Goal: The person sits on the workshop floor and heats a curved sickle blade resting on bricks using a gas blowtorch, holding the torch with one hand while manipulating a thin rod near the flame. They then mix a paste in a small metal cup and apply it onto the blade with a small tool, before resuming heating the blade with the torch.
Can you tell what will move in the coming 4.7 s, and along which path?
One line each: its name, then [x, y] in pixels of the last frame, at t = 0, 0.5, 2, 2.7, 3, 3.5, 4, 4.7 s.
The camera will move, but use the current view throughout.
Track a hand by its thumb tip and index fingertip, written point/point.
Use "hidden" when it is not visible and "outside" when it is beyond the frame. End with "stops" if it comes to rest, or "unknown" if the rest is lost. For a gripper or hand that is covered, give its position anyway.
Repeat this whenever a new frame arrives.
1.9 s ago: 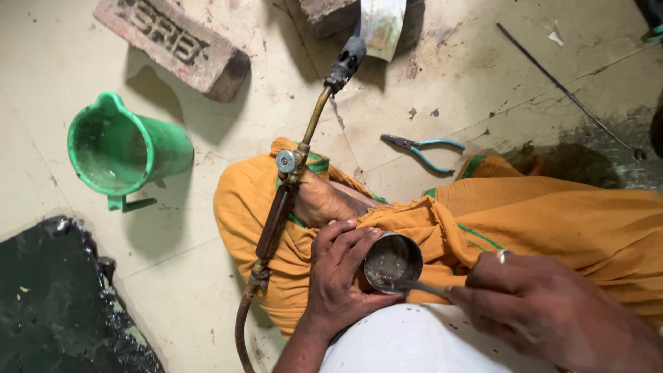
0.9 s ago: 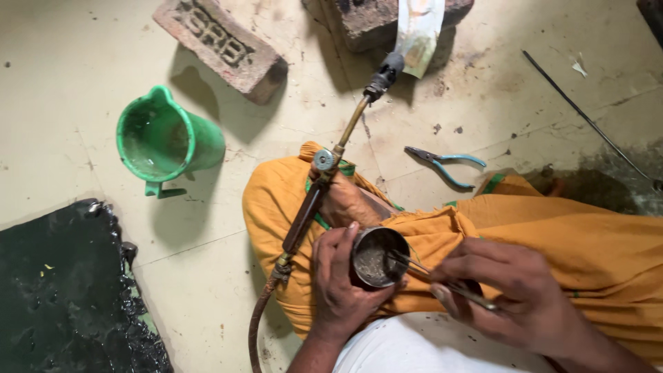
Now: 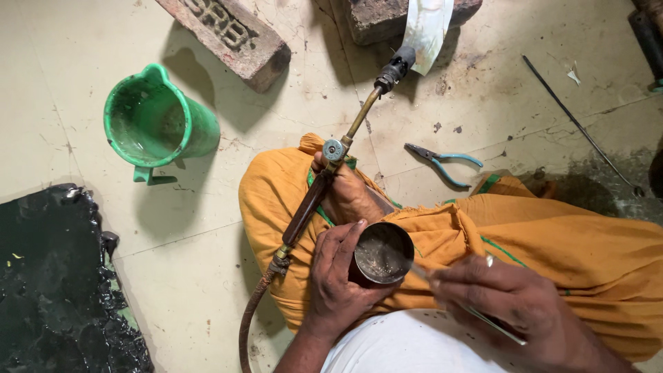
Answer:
long metal tweezers: [461, 300] [454, 284] [440, 277] [465, 279] [450, 280] [449, 278] [453, 278] [459, 273]
right hand: [452, 309]/[440, 285] [445, 294]/[434, 273] [440, 291]/[430, 270] [459, 291]/[453, 268] [443, 292]/[436, 270] [444, 290]/[437, 270] [445, 290]/[441, 267] [453, 283]/[447, 265]

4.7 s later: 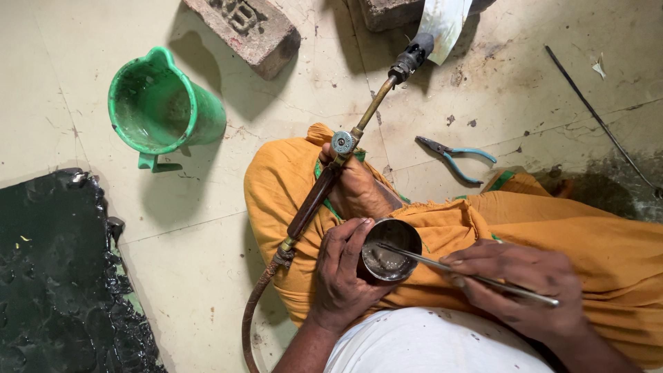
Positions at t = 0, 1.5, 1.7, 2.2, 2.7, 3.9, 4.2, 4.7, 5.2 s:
long metal tweezers: [468, 274] [532, 27] [547, 26] [611, 189] [484, 262] [475, 256] [470, 253] [472, 265] [468, 268]
right hand: [461, 283]/[456, 264] [537, 20]/[539, 19] [550, 14]/[553, 14] [601, 188]/[602, 176] [469, 273]/[459, 253] [459, 268]/[448, 252] [460, 265]/[447, 247] [466, 285]/[450, 261] [469, 286]/[449, 267]

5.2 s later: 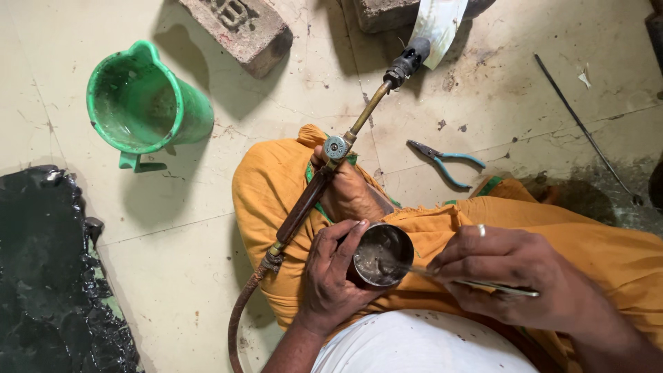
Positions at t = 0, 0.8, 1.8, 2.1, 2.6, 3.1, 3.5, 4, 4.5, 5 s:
small metal cup: [382, 256] [383, 255] [383, 254] [382, 255] [383, 254] [382, 254] [377, 255] [424, 246] [481, 176] [504, 123]
long metal tweezers: [461, 279] [464, 274] [455, 275] [465, 271] [466, 270] [535, 263] [460, 310] [630, 239] [564, 151] [563, 106]
gas blowtorch: [336, 151] [336, 151] [336, 151] [336, 151] [336, 151] [336, 151] [336, 151] [336, 151] [336, 151] [321, 144]
left hand: [395, 278]/[363, 220] [396, 278]/[364, 220] [398, 279]/[363, 220] [396, 277]/[364, 221] [397, 279]/[363, 222] [378, 292]/[367, 213] [390, 272]/[357, 225] [435, 267]/[402, 209] [480, 231]/[473, 156] [326, 183]/[307, 156]
right hand: [461, 297]/[443, 278] [456, 285]/[445, 266] [456, 292]/[445, 275] [461, 285]/[455, 269] [461, 285]/[453, 267] [518, 265]/[512, 242] [440, 309]/[436, 287] [631, 196]/[601, 205] [508, 161]/[507, 154] [530, 118]/[541, 115]

